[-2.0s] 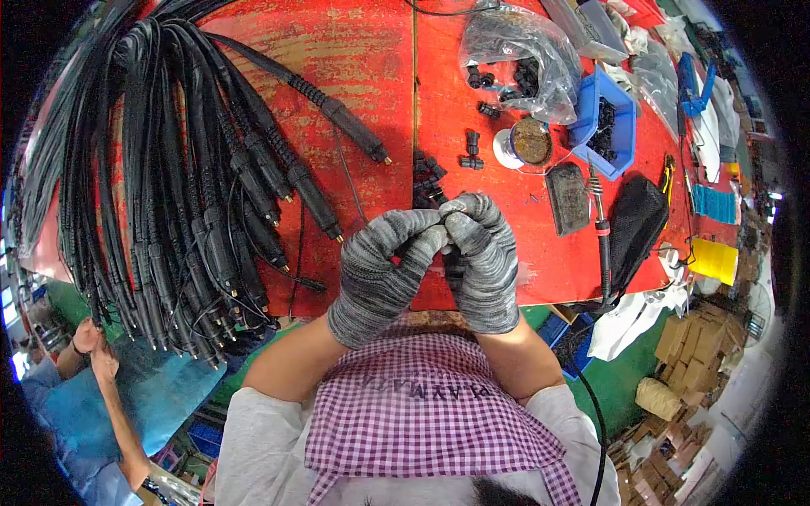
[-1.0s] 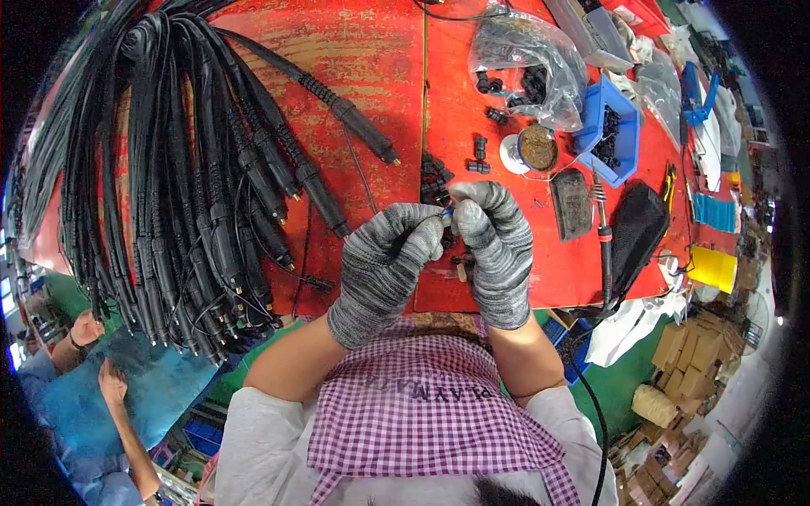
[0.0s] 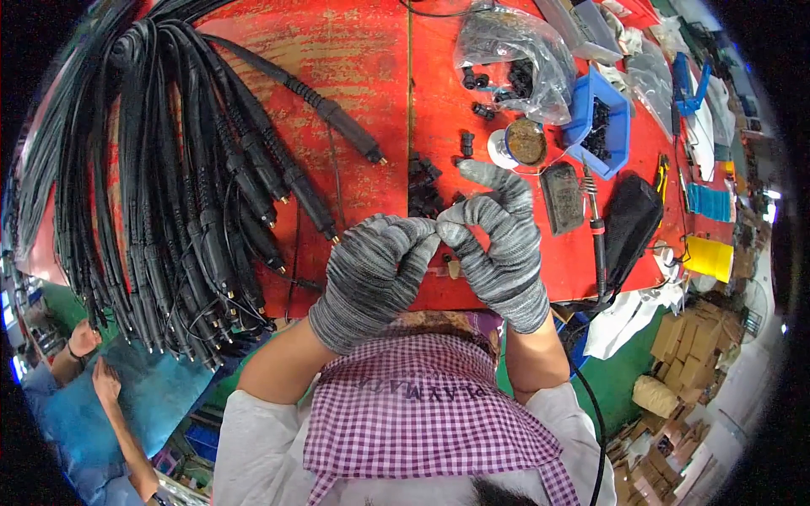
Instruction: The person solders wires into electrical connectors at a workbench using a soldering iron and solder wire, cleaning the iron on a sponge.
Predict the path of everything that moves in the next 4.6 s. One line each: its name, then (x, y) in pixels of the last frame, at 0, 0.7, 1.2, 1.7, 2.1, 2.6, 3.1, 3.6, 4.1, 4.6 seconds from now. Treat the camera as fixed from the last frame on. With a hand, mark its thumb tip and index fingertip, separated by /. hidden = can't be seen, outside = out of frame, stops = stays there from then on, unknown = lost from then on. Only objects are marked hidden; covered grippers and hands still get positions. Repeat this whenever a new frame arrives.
thin black cable with blue wire end: (433, 226) (427, 197) (425, 200) (453, 184) (448, 186) (447, 184) (446, 183) (415, 209) (395, 231) (405, 236)
round tin of brown flux: (525, 142) (524, 142) (526, 147) (492, 196) (488, 198) (482, 202) (486, 200) (528, 155) (524, 145) (520, 146)
left hand: (429, 244)/(426, 233) (414, 211)/(414, 200) (407, 212)/(419, 191) (419, 194)/(435, 163) (422, 201)/(431, 164) (421, 201)/(431, 164) (416, 200)/(432, 163) (393, 216)/(403, 201) (384, 242)/(389, 228) (391, 248)/(399, 237)
right hand: (449, 230)/(459, 216) (516, 160)/(552, 150) (498, 151)/(558, 138) (467, 221)/(521, 169) unknown

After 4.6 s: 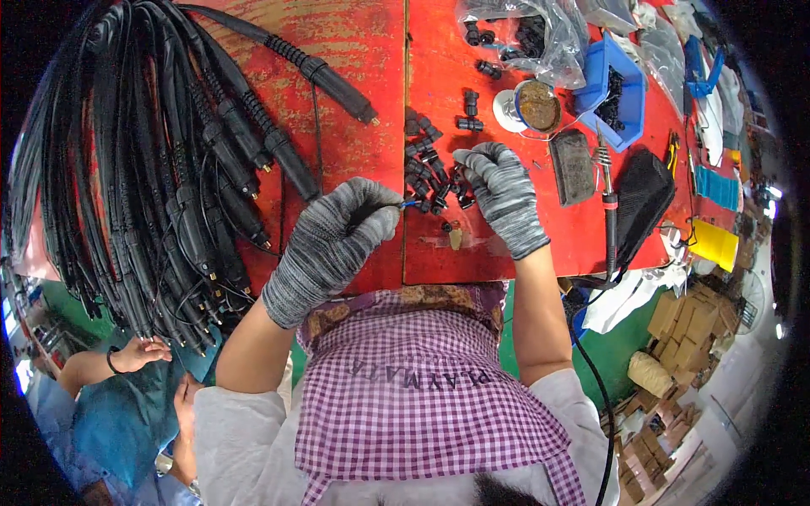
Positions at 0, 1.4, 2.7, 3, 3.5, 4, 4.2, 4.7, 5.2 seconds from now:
thin black cable with blue wire end: (401, 205) (430, 216) stops
small black connector: (458, 170) (443, 213) stops
left hand: (385, 219)/(395, 206) (415, 228)/(419, 222) (414, 228)/(422, 220) (414, 230)/(422, 221) (419, 230)/(423, 220) (420, 229)/(425, 227) (422, 231)/(430, 220) (425, 224)/(430, 222) (422, 221)/(426, 224)
right hand: (468, 164)/(465, 157) (457, 211)/(444, 199) (454, 214)/(443, 202) (455, 215)/(444, 204) (456, 215)/(444, 204) (458, 213)/(446, 201) stops

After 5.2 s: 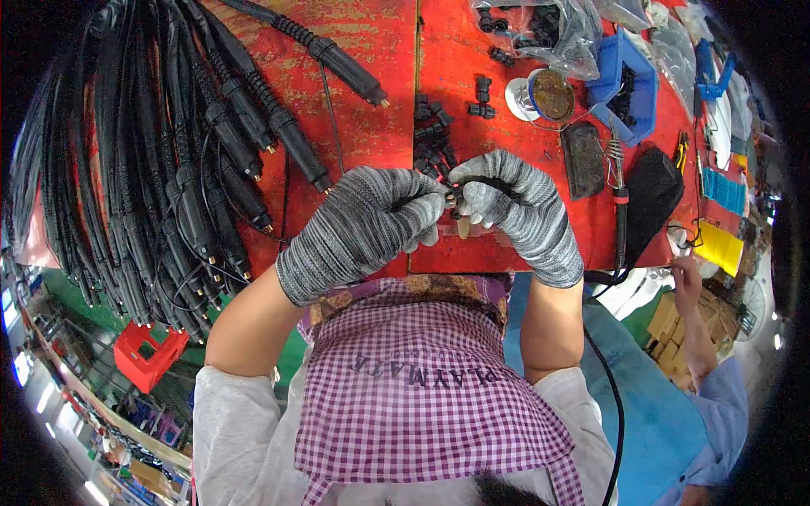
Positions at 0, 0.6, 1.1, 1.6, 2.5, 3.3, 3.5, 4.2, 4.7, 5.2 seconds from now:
thin black cable with blue wire end: (444, 196) (454, 192) (442, 187) (445, 181) (446, 178) (445, 177) (444, 176) (467, 127) (466, 113) (467, 112)
small black connector: (456, 196) (471, 190) (459, 186) (462, 178) (462, 172) (461, 171) (459, 170) (487, 116) (485, 100) (486, 100)
black and red soldering iron: (620, 197) (620, 197) (616, 199) (625, 276) (654, 181) (654, 181) (660, 183) (615, 202) (597, 234) (587, 239)
left hand: (433, 205)/(437, 209) (446, 200)/(447, 202) (437, 189)/(438, 196) (436, 185)/(441, 187) (441, 180)/(443, 187) (441, 179)/(444, 184) (439, 178)/(443, 182) (461, 130)/(472, 140) (457, 117)/(474, 130) (459, 117)/(473, 128)
right hand: (470, 191)/(457, 179) (580, 197)/(549, 170) (637, 240)/(610, 220) (639, 302)/(628, 282) (670, 214)/(651, 187) (667, 211)/(649, 185) (671, 214)/(654, 187) (628, 208)/(606, 199) (631, 243)/(597, 220) (621, 253)/(586, 223)

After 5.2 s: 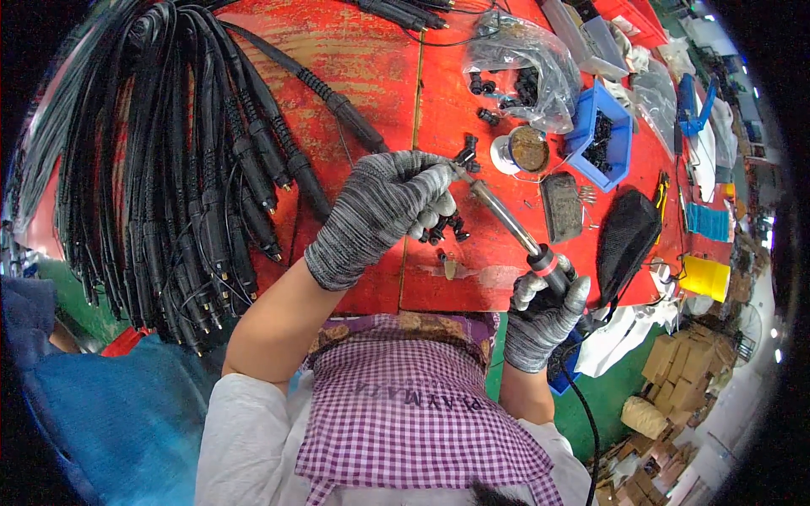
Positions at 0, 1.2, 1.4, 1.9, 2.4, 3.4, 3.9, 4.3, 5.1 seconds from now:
thin black cable with blue wire end: (449, 166) (437, 172) (446, 174) (453, 182) (437, 179) (395, 171) (393, 178) (422, 186) (431, 174)
small black connector: (464, 156) (448, 164) (460, 167) (465, 174) (455, 169) (429, 154) (432, 159) (461, 174) (452, 168)
black and red soldering iron: (544, 262) (631, 295) (620, 305) (602, 244) (594, 237) stops
left hand: (442, 169)/(454, 178) (441, 178)/(450, 180) (444, 178)/(449, 181) (445, 186)/(452, 188) unknown
right hand: (588, 282)/(556, 258) (651, 325)/(637, 305) (634, 323)/(621, 309) (615, 267)/(601, 251) (577, 263)/(557, 250) (447, 155)/(431, 144) (441, 168)/(429, 138) (465, 193)/(454, 152) (462, 180)/(456, 160)

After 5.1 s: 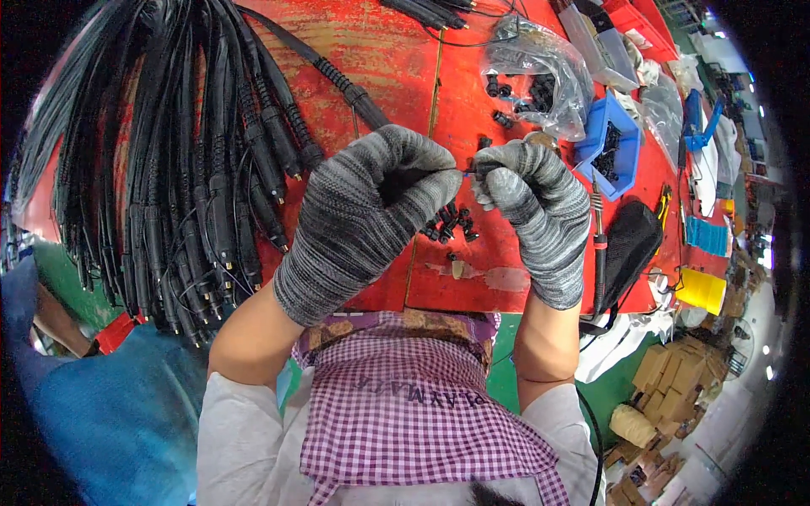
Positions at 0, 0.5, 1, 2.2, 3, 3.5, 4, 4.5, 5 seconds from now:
small black connector: (478, 168) (477, 168) (474, 168) (470, 167) (467, 165) (462, 178) (463, 177) (467, 178) (479, 176)
black and red soldering iron: (600, 243) (600, 243) (600, 243) (600, 243) (600, 243) (593, 242) (603, 295) (629, 254) (621, 252)
left hand: (441, 191)/(445, 167) (440, 181)/(451, 161) (440, 183)/(448, 163) (454, 181)/(457, 188) (446, 176)/(454, 183) (443, 184)/(448, 191) (441, 182)/(446, 191) (449, 191)/(452, 196) (461, 77)/(495, 156)
right hand: (489, 181)/(483, 160) (493, 174)/(485, 163) (494, 161)/(480, 156) (487, 161)/(477, 167) (533, 198)/(513, 179) (597, 291)/(579, 271) (619, 321)/(607, 304) (647, 288)/(633, 257) (642, 288)/(629, 256)

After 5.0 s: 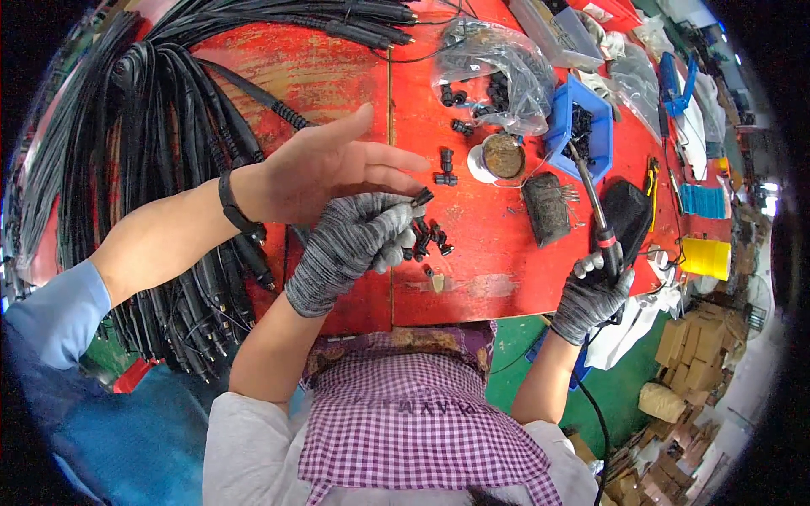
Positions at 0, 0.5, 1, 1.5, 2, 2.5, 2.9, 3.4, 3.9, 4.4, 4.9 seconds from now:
black and red soldering iron: (605, 239) (525, 191) (457, 155) (458, 152) (455, 153) (622, 205) (611, 253) (605, 215) stops
left hand: (385, 104)/(440, 173) (348, 99)/(412, 159) (404, 217)/(415, 223) (407, 218)/(420, 226) (407, 220)/(417, 226) (409, 209)/(419, 215) (405, 216)/(413, 220) (399, 214)/(405, 217) stops
right hand: (633, 273)/(614, 241) (567, 286)/(562, 203) (454, 216)/(477, 190) (447, 214)/(476, 188) (445, 213)/(475, 187) (656, 298)/(643, 223) (633, 290)/(619, 263) (632, 251)/(615, 225) stops

